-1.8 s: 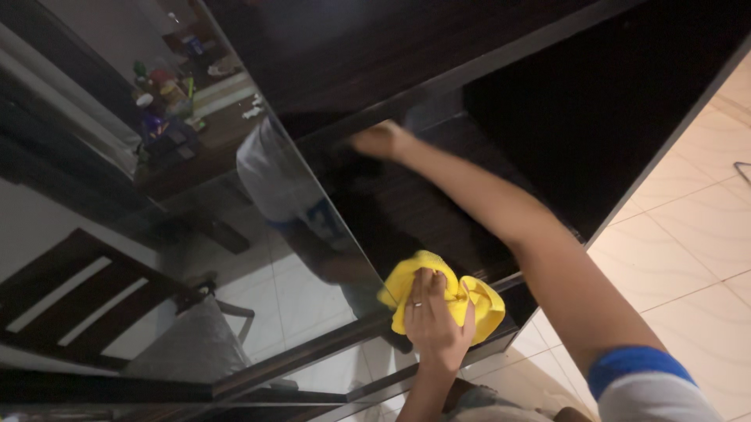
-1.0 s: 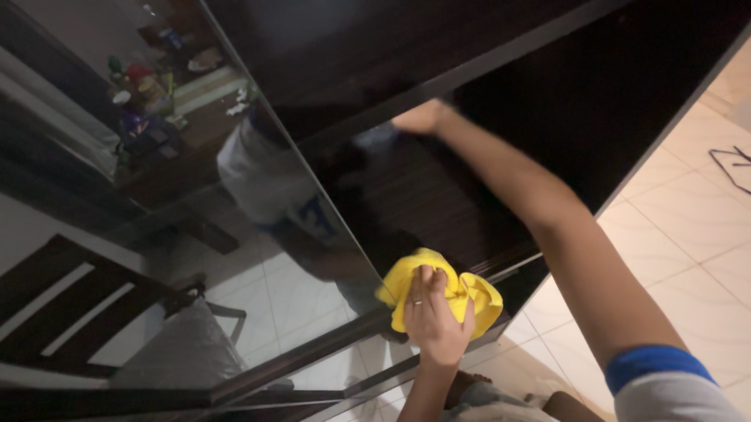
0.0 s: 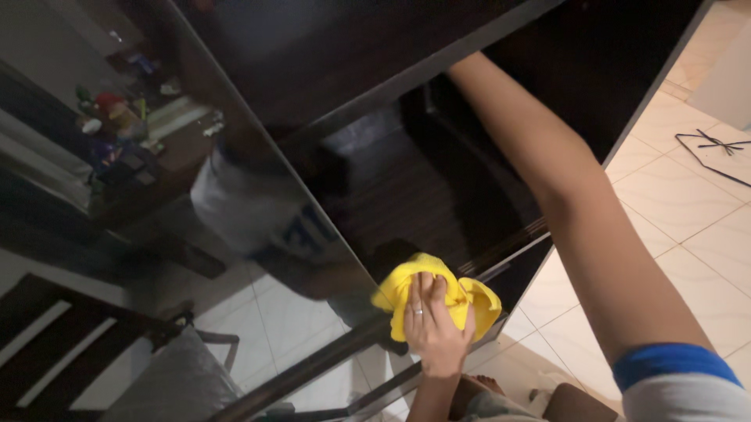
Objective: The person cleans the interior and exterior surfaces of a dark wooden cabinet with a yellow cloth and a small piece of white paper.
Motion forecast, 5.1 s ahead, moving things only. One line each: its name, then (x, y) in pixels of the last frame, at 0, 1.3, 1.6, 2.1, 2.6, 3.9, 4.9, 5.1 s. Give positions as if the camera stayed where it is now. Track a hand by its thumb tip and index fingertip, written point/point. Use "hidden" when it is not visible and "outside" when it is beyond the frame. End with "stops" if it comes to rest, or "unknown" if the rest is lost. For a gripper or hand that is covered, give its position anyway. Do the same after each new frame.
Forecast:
crumpled white paper: hidden hidden hidden hidden hidden (395, 107) (404, 101) (373, 130)
yellow cloth: (435, 298) (440, 285) (437, 291) (444, 311) (444, 314) (447, 298) stops
left hand: (463, 291)/(437, 277) (465, 282)/(447, 268) (462, 286)/(444, 272) (474, 312)/(451, 290) (474, 311)/(452, 292) (475, 291)/(456, 279) stops
right hand: (413, 24)/(412, 24) (423, 28)/(427, 15) (413, 71)/(417, 54) (418, 133)/(429, 116) (425, 126)/(426, 121) (410, 114)/(402, 106) (419, 115)/(406, 101) (394, 143)/(378, 127)

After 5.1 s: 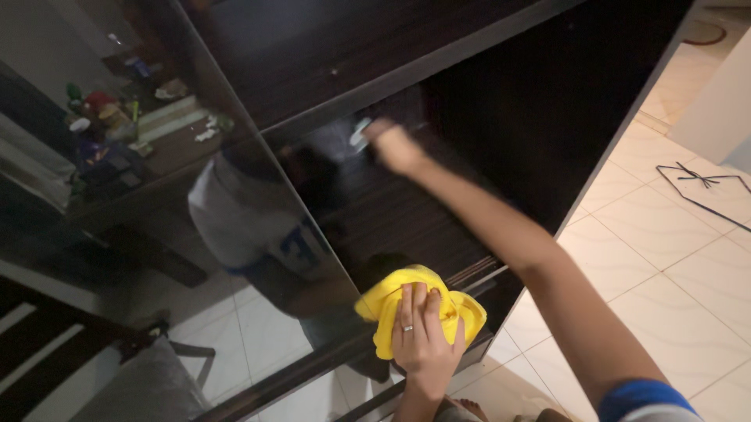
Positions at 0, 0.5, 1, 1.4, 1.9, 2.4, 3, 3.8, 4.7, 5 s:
crumpled white paper: (360, 134) (409, 98) (413, 103) (416, 107) hidden hidden hidden hidden (420, 126) (398, 146)
yellow cloth: (420, 311) (420, 311) (424, 312) (421, 315) (419, 317) (424, 321) (432, 317) (428, 328) (422, 328) (427, 348)
left hand: (452, 306)/(433, 290) (453, 311)/(432, 293) (455, 312)/(436, 292) (454, 313)/(434, 295) (449, 312)/(431, 297) (454, 316)/(436, 298) (465, 319)/(446, 300) (460, 324)/(443, 308) (454, 326)/(433, 310) (462, 343)/(437, 325)
right hand: (381, 149)/(365, 131) (415, 107)/(413, 94) (415, 126)/(417, 125) (414, 123)/(413, 115) (403, 61)/(399, 55) (423, 95)/(418, 84) (462, 63)/(464, 56) (462, 72)/(461, 71) (422, 132)/(422, 128) (423, 154)/(424, 151)

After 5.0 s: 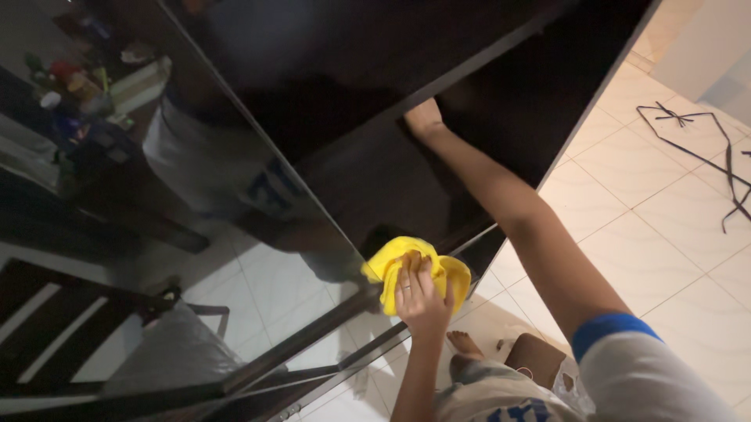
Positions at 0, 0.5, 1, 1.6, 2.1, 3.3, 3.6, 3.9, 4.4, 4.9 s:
crumpled white paper: (385, 97) (350, 136) (313, 176) (427, 192) (427, 206) (366, 199) (360, 175) (423, 122) (409, 113) (417, 107)
left hand: (445, 269)/(424, 256) (451, 276)/(432, 258) (455, 275)/(435, 256) (452, 270)/(438, 252) (452, 269)/(439, 252) (448, 269)/(433, 252) stops
right hand: (411, 104)/(411, 101) (365, 148)/(367, 144) (324, 188)/(314, 189) (439, 193)/(428, 185) (430, 215)/(422, 193) (382, 205)/(378, 205) (378, 190)/(372, 187) (415, 139)/(415, 129) (401, 134)/(400, 129) (414, 122)/(413, 119)

